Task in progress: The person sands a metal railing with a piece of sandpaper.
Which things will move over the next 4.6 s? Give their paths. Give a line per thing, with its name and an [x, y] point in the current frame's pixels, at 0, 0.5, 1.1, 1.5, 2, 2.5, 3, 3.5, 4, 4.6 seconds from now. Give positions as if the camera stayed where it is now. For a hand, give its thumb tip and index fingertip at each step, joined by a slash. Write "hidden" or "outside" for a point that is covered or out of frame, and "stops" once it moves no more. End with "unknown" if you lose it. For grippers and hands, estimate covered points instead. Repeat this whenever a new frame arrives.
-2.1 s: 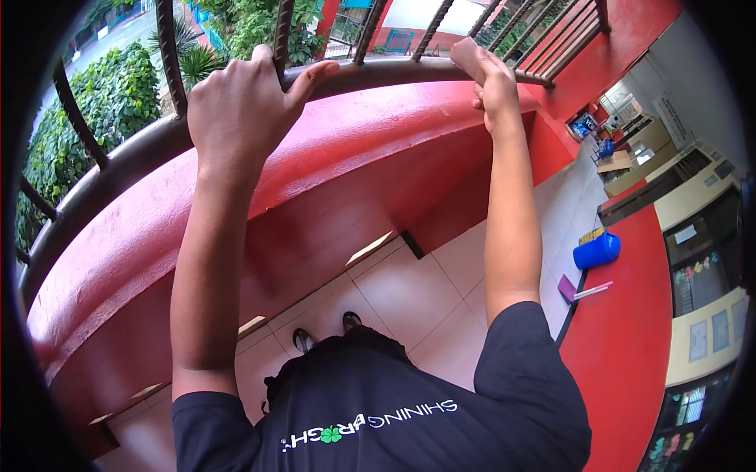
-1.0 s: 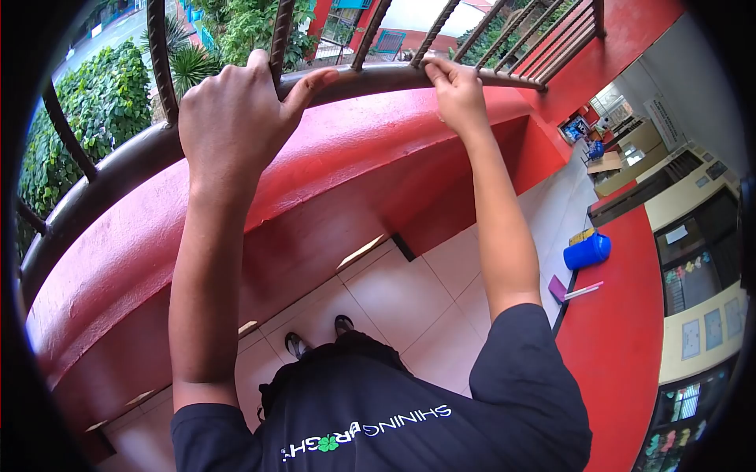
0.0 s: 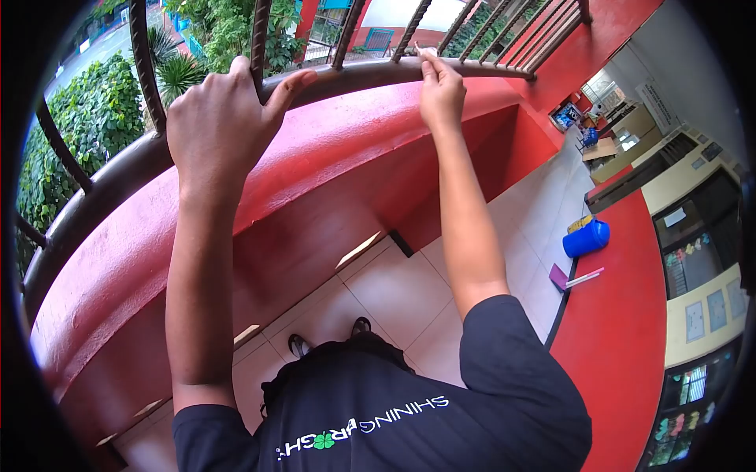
piece of brown sandpaper: [426, 53] [429, 55] [415, 58] [416, 47] [410, 51] [411, 50] [412, 49] [492, 235] [467, 86] [429, 65]
right hand: [422, 62]/[419, 54] [420, 65]/[418, 55] [410, 67]/[407, 55] [419, 54]/[416, 48] [412, 51]/[405, 55] [408, 49]/[405, 58] [412, 54]/[408, 57] [502, 233]/[495, 232] [470, 103]/[471, 89] [410, 90]/[412, 59]

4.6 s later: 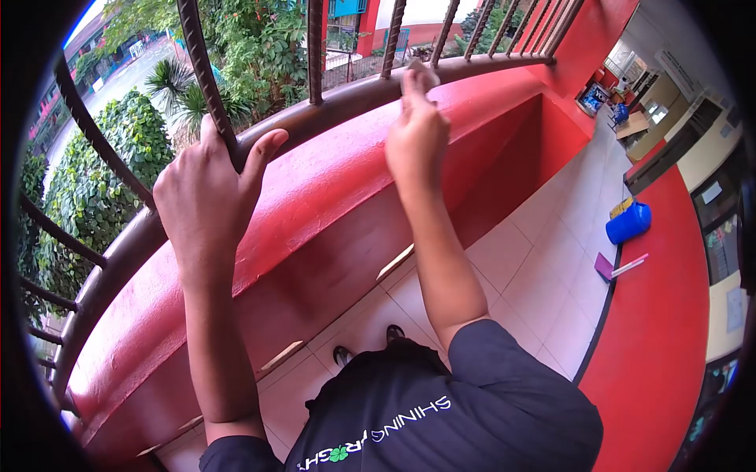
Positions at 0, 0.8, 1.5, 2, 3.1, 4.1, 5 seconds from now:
piece of brown sandpaper: [423, 76] [363, 92] [416, 75] [400, 76] [340, 104] [382, 92] [417, 71]
left hand: [283, 136]/[218, 154] [286, 135]/[213, 148] [278, 134]/[212, 140] [259, 165]/[213, 137] [253, 167]/[214, 152] stops
right hand: [408, 108]/[403, 72] [369, 130]/[363, 89] [393, 126]/[381, 80] [384, 128]/[368, 78] [364, 139]/[341, 95] [406, 114]/[408, 77] [430, 98]/[418, 65]

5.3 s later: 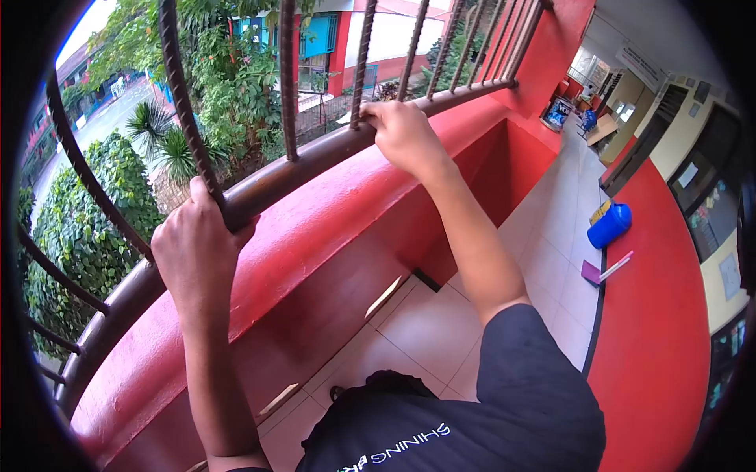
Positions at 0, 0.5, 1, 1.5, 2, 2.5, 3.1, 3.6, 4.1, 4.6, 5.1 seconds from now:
piece of brown sandpaper: [365, 111] [384, 106] [369, 136] [390, 143] [389, 159] [394, 133] [393, 135] [392, 139] [379, 147] [359, 142] [376, 152]
left hand: [244, 219]/[203, 204] [146, 266]/[99, 261] [97, 262]/[86, 296] [81, 261]/[78, 285] [85, 265]/[83, 291] [122, 297]/[100, 288] [140, 304]/[103, 304] [174, 343]/[124, 301] [254, 219]/[243, 168] [245, 206]/[224, 190] [249, 209]/[222, 190]
right hand: [375, 120]/[361, 115] [392, 123]/[379, 109] [372, 171]/[365, 138] [389, 131]/[373, 127] [390, 160]/[386, 145] [379, 144]/[380, 131] [376, 144]/[376, 131] [379, 143]/[363, 144] [367, 152]/[353, 143] [373, 145]/[364, 136] [377, 150]/[364, 136]

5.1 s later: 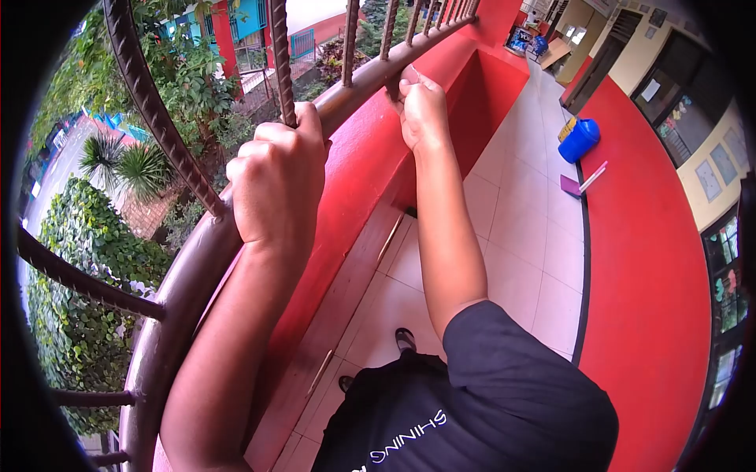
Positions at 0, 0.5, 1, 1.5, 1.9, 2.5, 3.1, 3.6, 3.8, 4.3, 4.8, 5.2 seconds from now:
piece of brown sandpaper: [406, 78] [407, 72] [409, 68] [403, 71] [415, 65] [412, 68] [417, 65] [408, 69] [404, 74] [420, 58] [407, 47] [389, 63]
left hand: [309, 139]/[280, 122] [307, 138]/[281, 120] [296, 127]/[286, 135] [296, 127]/[286, 133] [296, 126]/[286, 130] [304, 133]/[280, 117] [306, 135]/[280, 119] [299, 136]/[280, 118] [300, 138]/[278, 118] [298, 134]/[281, 121] [283, 129]/[282, 134] [281, 129]/[283, 133]
right hand: [407, 76]/[393, 65] [402, 74]/[397, 59] [400, 75]/[396, 59] [398, 77]/[396, 57] [409, 60]/[401, 45] [413, 59]/[405, 49] [412, 61]/[406, 46] [408, 66]/[399, 54] [410, 68]/[403, 52] [415, 62]/[412, 45] [414, 82]/[399, 55] [394, 112]/[379, 72]

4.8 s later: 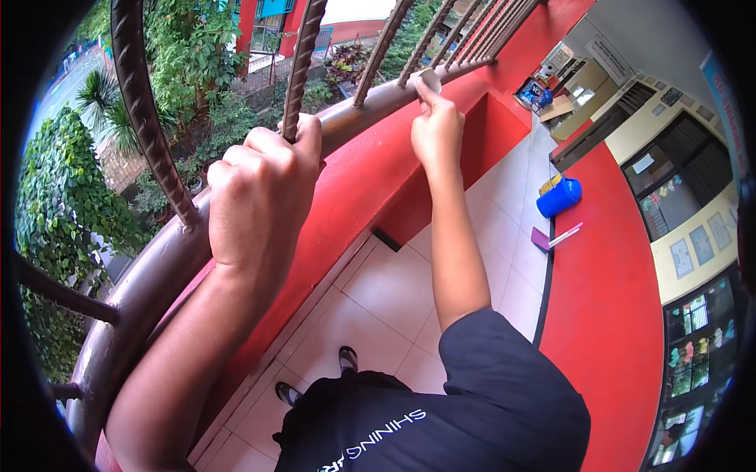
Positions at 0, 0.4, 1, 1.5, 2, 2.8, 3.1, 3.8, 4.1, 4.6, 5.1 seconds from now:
piece of brown sandpaper: [428, 80] [406, 93] [386, 100] [396, 82] [421, 91] [379, 375] [410, 363] [425, 282] [450, 105] [420, 80] [389, 111]
left hand: [278, 139]/[276, 145] [276, 139]/[278, 144] [276, 138]/[276, 145] [279, 140]/[276, 147] [280, 137]/[276, 147] [311, 166]/[286, 141] [316, 165]/[283, 143] [314, 161]/[282, 139] [315, 158]/[281, 127] [328, 175]/[283, 125] [325, 178]/[280, 129]
right hand: [424, 118]/[417, 86] [397, 147]/[393, 100] [384, 147]/[384, 97] [388, 139]/[387, 93] [410, 120]/[416, 92] [384, 376]/[378, 369] [418, 369]/[409, 363] [434, 278]/[424, 273] [451, 121]/[447, 103] [429, 110]/[415, 77] [394, 151]/[395, 98]

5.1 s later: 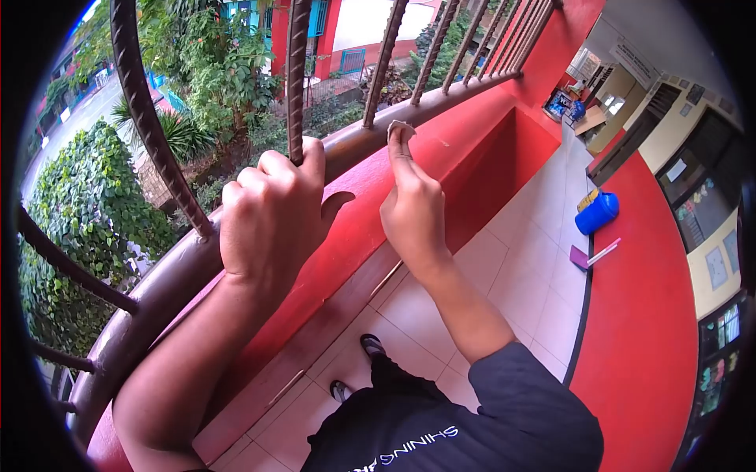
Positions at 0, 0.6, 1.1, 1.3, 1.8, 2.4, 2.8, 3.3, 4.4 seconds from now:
piece of brown sandpaper: [402, 130] [381, 140] [375, 127] [375, 141] [393, 117] [369, 109] [387, 106] [386, 104] [392, 101]
left hand: [338, 197]/[293, 151] [315, 180]/[288, 147] [293, 158]/[289, 169] [305, 173]/[288, 147] [296, 158]/[289, 170] stops
right hand: [409, 169]/[406, 116] [391, 172]/[392, 127] [386, 182]/[369, 124] [392, 184]/[373, 129] [406, 153]/[390, 114] [412, 121]/[381, 112] [415, 132]/[378, 113] [421, 137]/[384, 116] [423, 142]/[385, 105]

